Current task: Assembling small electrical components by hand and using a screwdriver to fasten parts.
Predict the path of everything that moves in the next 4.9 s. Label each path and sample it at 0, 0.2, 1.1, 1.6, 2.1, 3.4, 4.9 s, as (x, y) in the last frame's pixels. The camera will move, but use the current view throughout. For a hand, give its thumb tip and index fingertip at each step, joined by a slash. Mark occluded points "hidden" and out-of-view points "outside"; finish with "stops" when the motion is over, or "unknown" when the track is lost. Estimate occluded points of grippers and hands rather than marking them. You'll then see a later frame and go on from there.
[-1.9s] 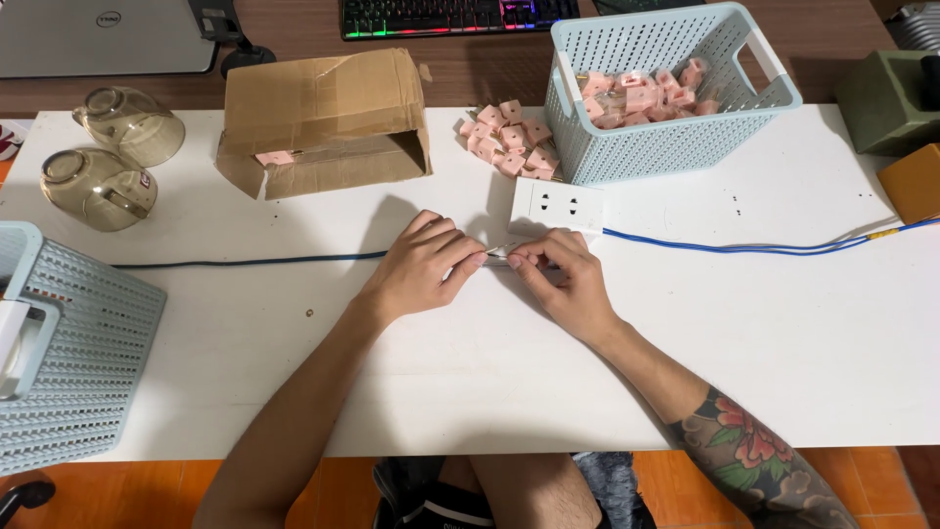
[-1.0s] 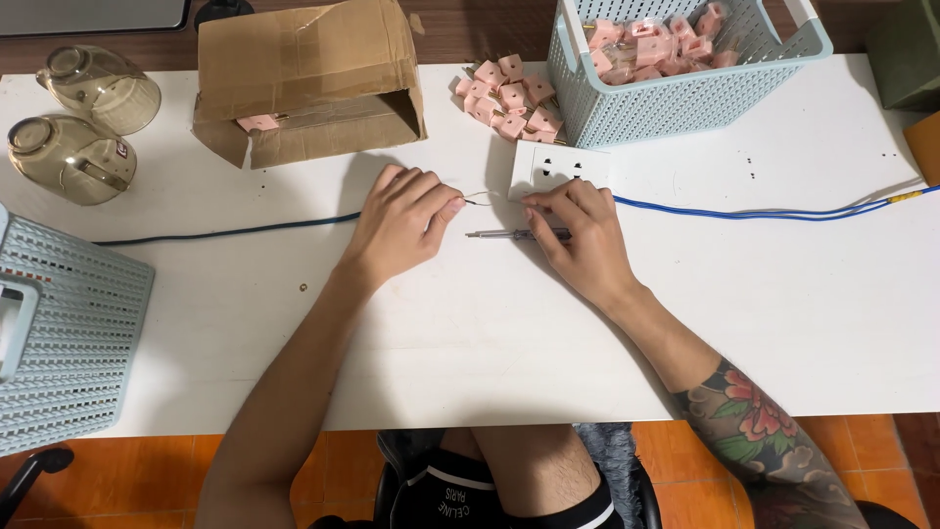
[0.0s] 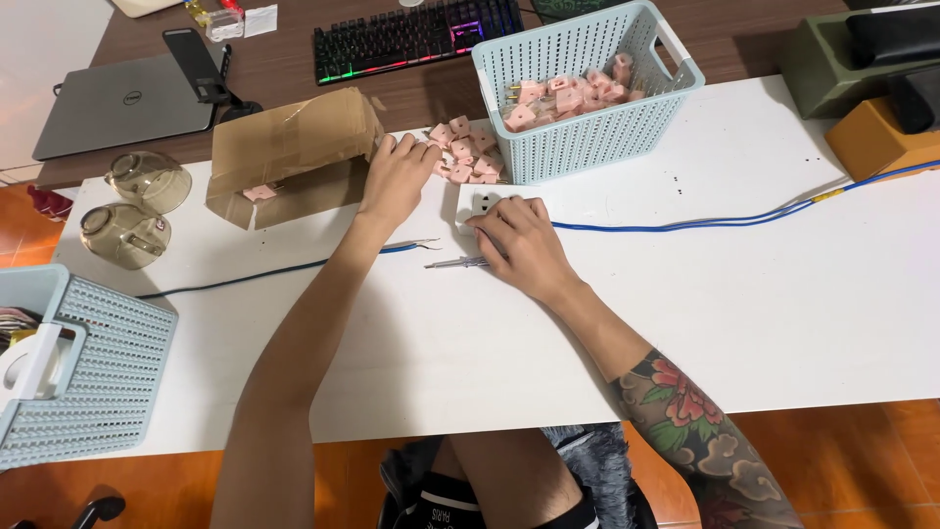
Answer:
clear-handled screwdriver: (467, 262) (467, 262) (507, 197) (505, 213) (488, 230) (477, 246) (464, 261)
pink plug body: (432, 151) (416, 160) (418, 224) (451, 254) (463, 271) (462, 275) (455, 282)
left hand: (411, 172)/(430, 160) (397, 179)/(413, 162) (404, 223)/(414, 199) (444, 259)/(449, 240) (465, 281)/(452, 257) (466, 287)/(449, 277) (464, 290)/(451, 279)
right hand: (478, 229)/(473, 227) (475, 231)/(471, 228) (489, 203)/(503, 190) (495, 204)/(503, 171) (476, 227)/(478, 190) (453, 252)/(459, 227) (441, 259)/(437, 240)

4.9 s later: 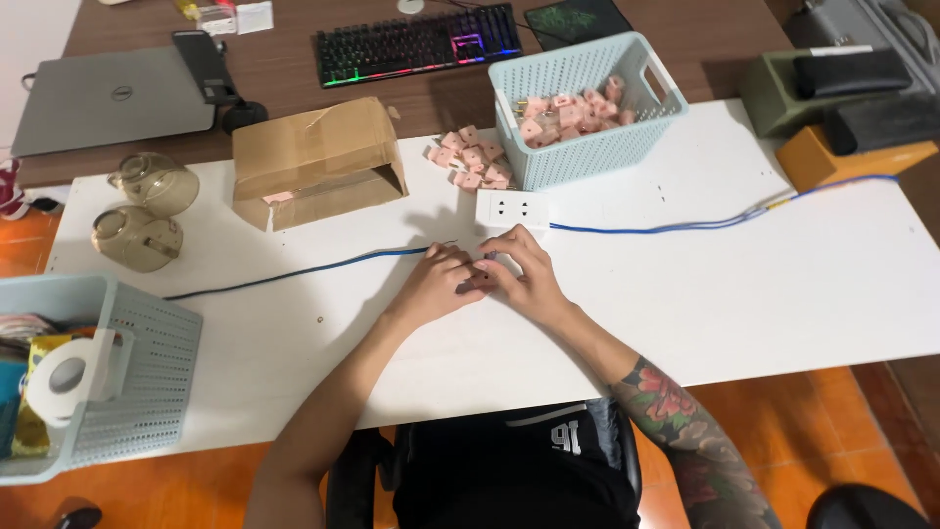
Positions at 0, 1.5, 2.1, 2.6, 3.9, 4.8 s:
clear-handled screwdriver: (489, 260) (488, 257) (492, 254) (493, 241) (534, 220) (521, 284)
pink plug body: (479, 279) (487, 276) (483, 276) (488, 271) (491, 267) (438, 240)
left hand: (487, 286)/(474, 277) (487, 292)/(477, 276) (488, 290)/(476, 274) (492, 287)/(480, 275) (485, 270)/(486, 257) (418, 225)/(425, 215)
right hand: (481, 260)/(478, 244) (496, 253)/(482, 237) (498, 260)/(489, 236) (493, 251)/(489, 224) (540, 219)/(548, 196) (494, 283)/(491, 280)

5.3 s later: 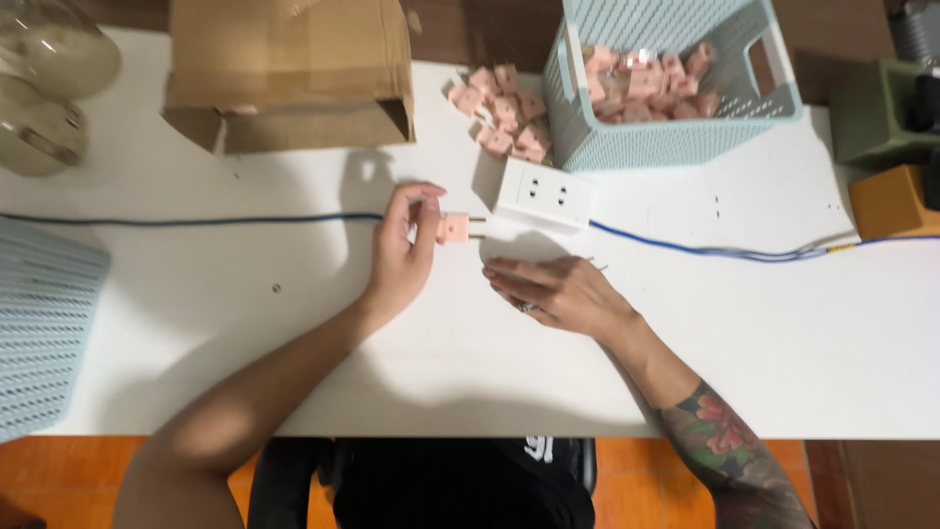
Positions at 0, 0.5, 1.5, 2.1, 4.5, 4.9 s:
clear-handled screwdriver: (535, 304) (523, 275) (532, 297) (554, 268) (569, 263) (569, 263)
pink plug body: (454, 228) (458, 236) (485, 285) (485, 280) stops
pink plug cover: hidden hidden (488, 278) (511, 247) stops
left hand: (429, 203)/(439, 191) (440, 214)/(450, 206) (486, 302)/(497, 252) (490, 298)/(490, 264) (499, 286)/(489, 267) (498, 287)/(498, 266)
right hand: (502, 291)/(496, 284) (492, 261)/(495, 256) (498, 298)/(500, 270) (519, 266)/(523, 228) unknown

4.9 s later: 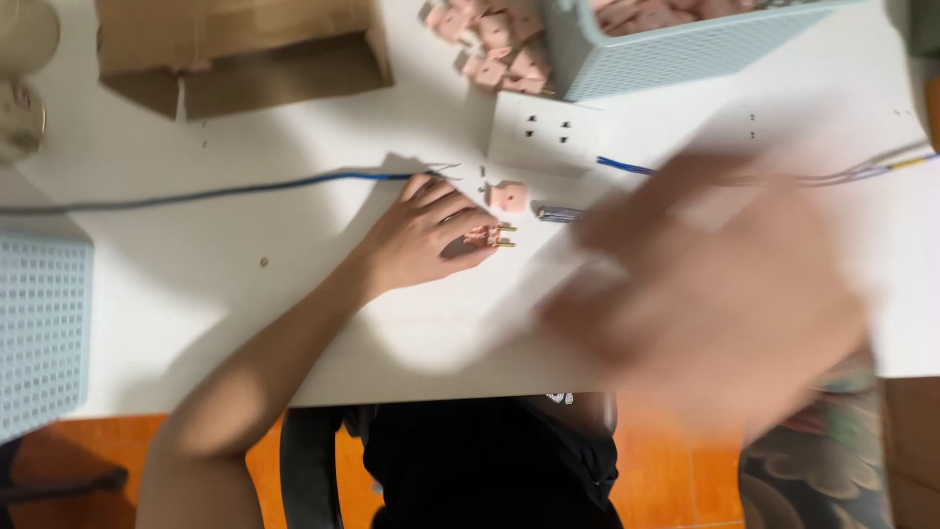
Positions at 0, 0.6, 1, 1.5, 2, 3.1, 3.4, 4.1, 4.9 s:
clear-handled screwdriver: (564, 215) (564, 215) (564, 215) (564, 220) (582, 222) (546, 211) (543, 217) (526, 242) (522, 246)

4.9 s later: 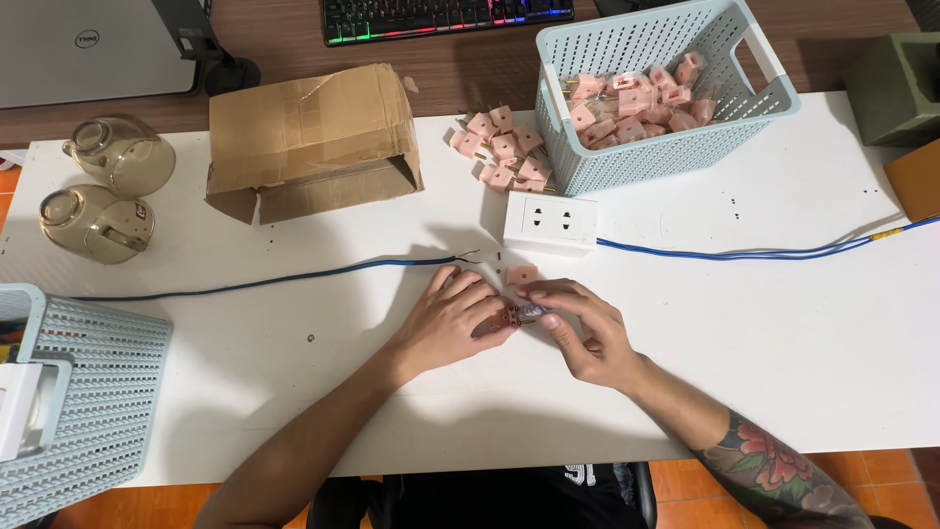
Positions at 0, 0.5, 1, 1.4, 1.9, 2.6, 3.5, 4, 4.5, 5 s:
clear-handled screwdriver: (530, 312) (530, 314) (569, 267) (549, 259) (539, 255) (531, 261) (526, 271) stops
left hand: (517, 325)/(505, 308) (515, 324)/(504, 309) (510, 318)/(503, 296) (479, 297)/(474, 281) (476, 289)/(476, 276) (458, 264)/(450, 251) (451, 264)/(444, 257) (441, 260)/(435, 254) (446, 264)/(440, 259) (462, 281)/(451, 284)
right hand: (542, 317)/(530, 296) (541, 324)/(529, 303) (582, 270)/(600, 253) (563, 262)/(577, 254) (554, 271)/(550, 263) (553, 275)/(547, 270) (538, 290)/(538, 282) (553, 274)/(549, 269) (551, 281)/(542, 275) (540, 290)/(538, 285)

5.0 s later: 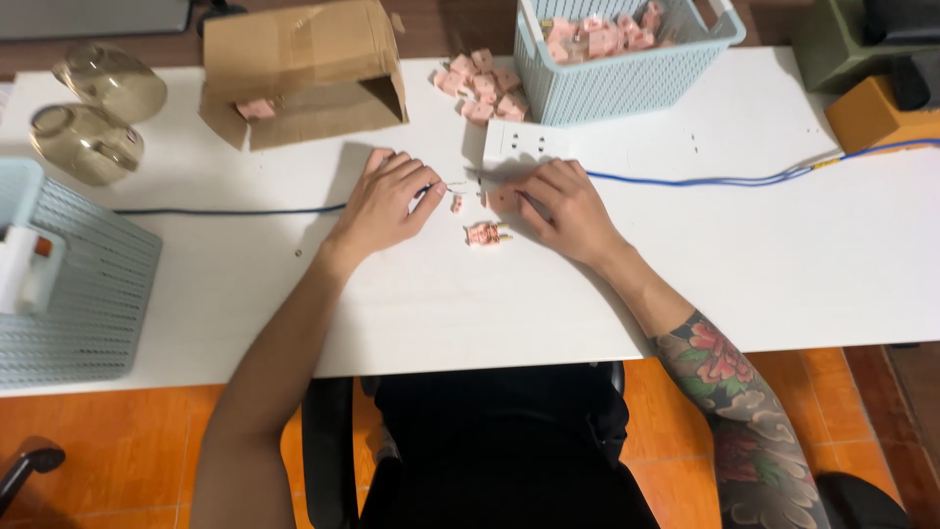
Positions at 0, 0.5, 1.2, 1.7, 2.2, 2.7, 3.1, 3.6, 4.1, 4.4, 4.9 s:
dark blue cable with stripped end: (286, 212) (293, 228) (309, 235) (305, 239) (306, 238) (308, 237) (308, 238) (304, 236) (307, 236) (303, 240) (304, 244)
left hand: (443, 187)/(433, 193) (442, 198)/(438, 213) (480, 249)/(464, 232) (478, 250)/(461, 239) (475, 253)/(460, 241) (474, 253)/(461, 239) (477, 238)/(461, 229) (490, 216)/(462, 220) (483, 214)/(455, 222) stops
right hand: (515, 194)/(513, 192) (512, 221)/(506, 208) (497, 238)/(502, 222) (494, 241)/(501, 228) (494, 240)/(501, 228) (495, 240)/(502, 228) (503, 231)/(505, 223) (498, 227)/(500, 220) (499, 226)/(493, 219) stops

